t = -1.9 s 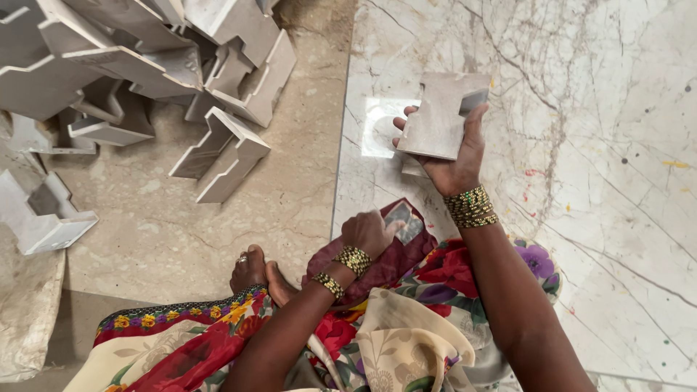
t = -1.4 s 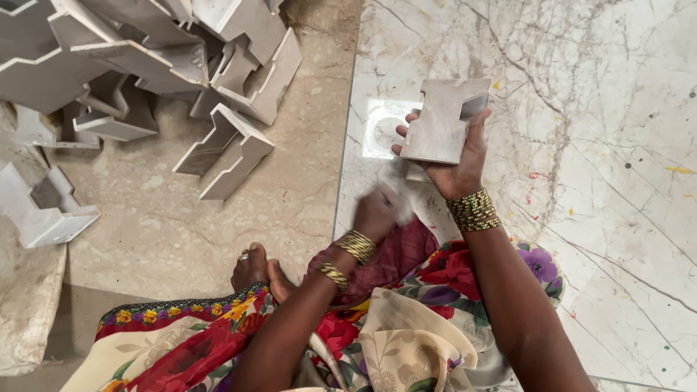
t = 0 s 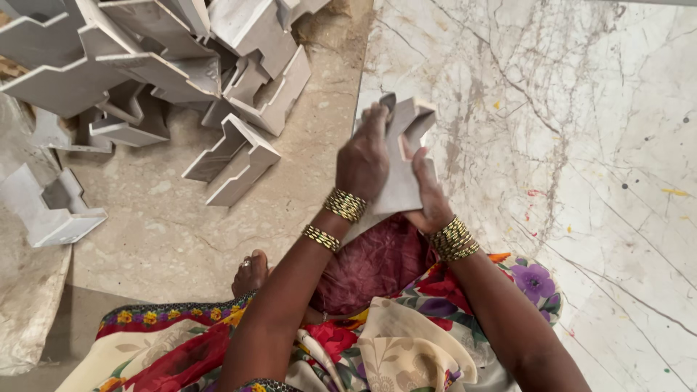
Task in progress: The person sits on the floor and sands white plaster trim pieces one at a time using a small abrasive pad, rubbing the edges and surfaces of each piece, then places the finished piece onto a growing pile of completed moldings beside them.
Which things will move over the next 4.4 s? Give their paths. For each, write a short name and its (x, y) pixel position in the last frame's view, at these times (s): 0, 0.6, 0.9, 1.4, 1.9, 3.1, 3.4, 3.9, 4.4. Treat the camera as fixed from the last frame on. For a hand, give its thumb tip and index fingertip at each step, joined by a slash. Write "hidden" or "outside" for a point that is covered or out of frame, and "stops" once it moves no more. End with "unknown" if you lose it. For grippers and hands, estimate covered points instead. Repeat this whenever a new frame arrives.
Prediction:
white U-shaped trim piece: (401, 158) (418, 150) (405, 161) (400, 162) (404, 159) (417, 156) (416, 158) (399, 160) (398, 159)
small dark abrasive pad: (386, 106) (358, 106) (356, 155) (415, 154) (401, 152) (404, 137) (405, 140) hidden hidden
left hand: (374, 127)/(377, 100) (347, 118)/(348, 103) (350, 154)/(348, 148) (400, 179)/(376, 164) (396, 201)/(375, 168) (406, 200)/(395, 163) (403, 200)/(392, 164) (382, 182)/(386, 162) (376, 187)/(385, 163)
right hand: (427, 154)/(399, 140) (406, 151)/(396, 131) (386, 165)/(383, 144) (417, 156)/(424, 148) (405, 161)/(408, 147) (412, 150)/(413, 128) (412, 154)/(417, 142) (395, 171)/(397, 146) (395, 176)/(399, 146)

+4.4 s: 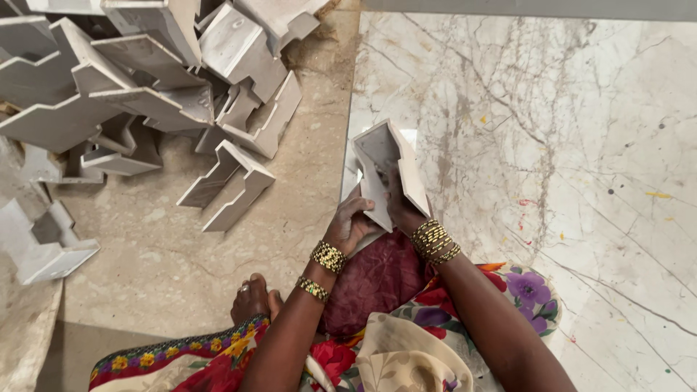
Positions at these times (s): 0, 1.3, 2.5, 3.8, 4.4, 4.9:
white U-shaped trim piece: (389, 174) (370, 177) (378, 160) (486, 165) (426, 165) (426, 160)
white U-shaped trim piece: (228, 185) (228, 185) (228, 185) (302, 173) (249, 174) (305, 165)
small dark abrasive pad: hidden hidden (429, 161) (459, 133) (409, 179) (497, 135)
left hand: (369, 203)/(376, 179) (353, 171)/(346, 155) (308, 158)/(269, 145) (291, 181)/(303, 179) (244, 186)/(266, 175) (393, 184)/(379, 169)
right hand: (387, 191)/(389, 161) (399, 177)/(395, 165) (440, 165)/(436, 142) (435, 156)/(454, 131) (422, 191)/(408, 182) (501, 149)/(508, 130)

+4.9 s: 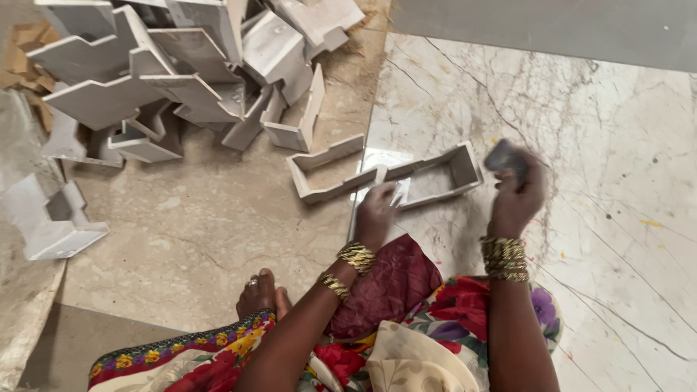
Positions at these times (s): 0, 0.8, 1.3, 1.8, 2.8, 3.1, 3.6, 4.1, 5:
white U-shaped trim piece: (433, 177) (398, 179) (406, 189) (402, 199) (359, 203) (397, 195) (393, 175) (398, 185) (217, 150)
small dark abrasive pad: (503, 159) (391, 200) (419, 173) (451, 186) (387, 208) (416, 176) (418, 186) (400, 146) (496, 166)
left hand: (402, 197)/(387, 182) (368, 190)/(395, 195) (404, 202)/(404, 194) (397, 227)/(396, 210) (374, 173)/(374, 188) (393, 178)/(383, 173) (398, 224)/(386, 208) (400, 228)/(384, 200) (273, 173)/(246, 158)
right hand: (506, 172)/(514, 155) (393, 212)/(385, 197) (426, 180)/(416, 171) (449, 186)/(444, 177) (389, 216)/(380, 191) (418, 183)/(411, 167) (418, 196)/(418, 185) (396, 153)/(397, 148) (505, 167)/(503, 162)

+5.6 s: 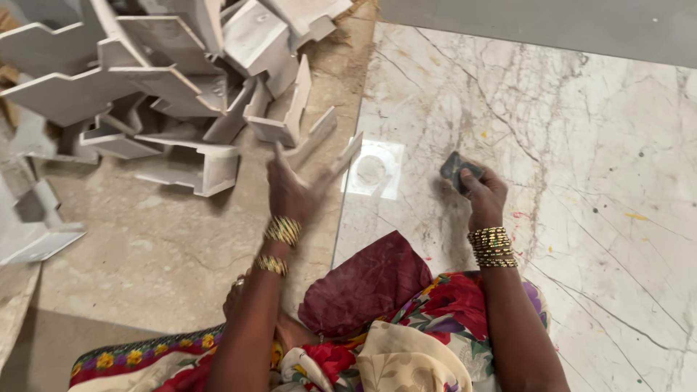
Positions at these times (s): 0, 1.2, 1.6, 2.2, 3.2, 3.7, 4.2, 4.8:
white U-shaped trim piece: (318, 150) (397, 189) (404, 190) (421, 207) (395, 207) (399, 198) (404, 193) (399, 198)
small dark abrasive pad: (460, 171) (382, 193) (393, 194) (373, 168) (390, 163) (403, 184) (407, 207) hidden
left hand: (331, 173)/(275, 143) (361, 201)/(370, 202) (370, 196)/(380, 204) (364, 168)/(359, 170) (389, 169)/(393, 173) (406, 192)/(407, 181) (396, 217)/(399, 207) (395, 228)/(392, 228)
right hand: (466, 170)/(464, 163) (392, 200)/(384, 189) (400, 192)/(393, 187) (438, 188)/(452, 173) (416, 175)/(394, 192) (434, 169)/(406, 182) (447, 164)/(419, 186) (443, 168)/(414, 194)

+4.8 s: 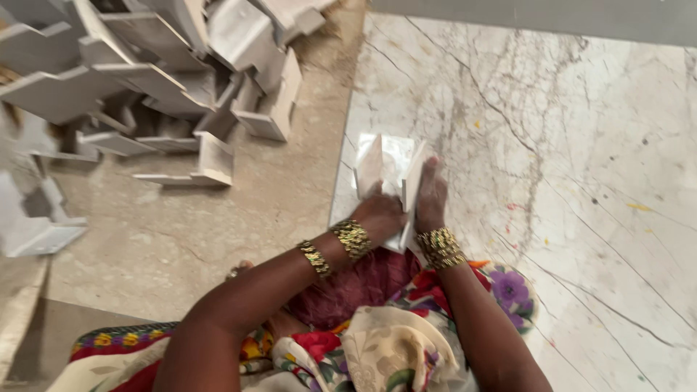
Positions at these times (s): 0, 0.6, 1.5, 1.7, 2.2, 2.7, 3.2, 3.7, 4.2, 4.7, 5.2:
white U-shaped trim piece: (392, 191) (414, 189) (420, 190) (421, 195) (422, 200) (436, 194) (420, 200) (408, 194) (418, 183) (420, 188) (377, 157)
small dark abrasive pad: hidden hidden (341, 160) hidden hidden hidden hidden hidden hidden (391, 187) hidden
left hand: (394, 222)/(392, 222) (375, 228)/(383, 233) (337, 152)/(334, 154) (370, 176)/(382, 152) (397, 164)/(409, 132) (401, 178)/(418, 147) (398, 160)/(413, 123) (355, 153)/(370, 129) (370, 201)/(396, 182) (382, 187)/(390, 176) (412, 221)/(407, 213)
right hand: (440, 161)/(413, 187) (460, 157)/(434, 184) (460, 157)/(433, 180) (434, 170)/(422, 187) (426, 180)/(408, 192) (444, 170)/(420, 174) (447, 157)/(425, 179) (449, 157)/(432, 160) (464, 157)/(437, 184) (464, 155)/(439, 180) (423, 171)/(403, 160)

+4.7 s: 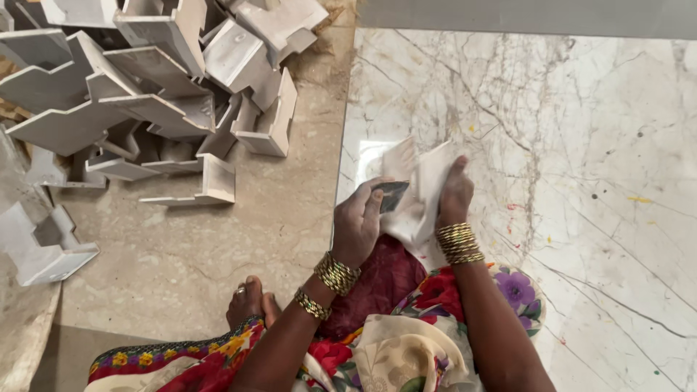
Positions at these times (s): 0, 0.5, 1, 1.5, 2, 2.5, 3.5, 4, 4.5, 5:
white U-shaped trim piece: (418, 194) (370, 167) (343, 176) (257, 186) (265, 174) (236, 192) (234, 207) stops
small dark abrasive pad: (390, 195) hidden hidden hidden hidden hidden hidden (342, 116) (307, 150) hidden
white U-shaped trim piece: (265, 115) (265, 115) (265, 115) (265, 115) (265, 115) (265, 115) (354, 175) (361, 194) (417, 164) (483, 152)
white U-shaped trim piece: (240, 60) (240, 60) (240, 60) (240, 60) (240, 60) (240, 60) (240, 60) (345, 85) (296, 115) (303, 142)
left hand: (382, 195)/(388, 184) (413, 226)/(408, 219) (357, 212)/(366, 218) (241, 213)/(241, 199) (298, 186)/(294, 165) (279, 223)/(275, 223) (379, 175)/(376, 172) (328, 105)/(332, 102) (302, 137)/(301, 134) (330, 191)/(326, 180)
right hand: (461, 158)/(438, 184) (421, 177)/(401, 167) (468, 159)/(451, 158) (459, 159)/(442, 160) (441, 165)/(430, 167) (431, 173)/(420, 174) (430, 171)/(426, 169) (377, 210)/(374, 206) (433, 177)/(432, 174) (497, 173)/(501, 164)

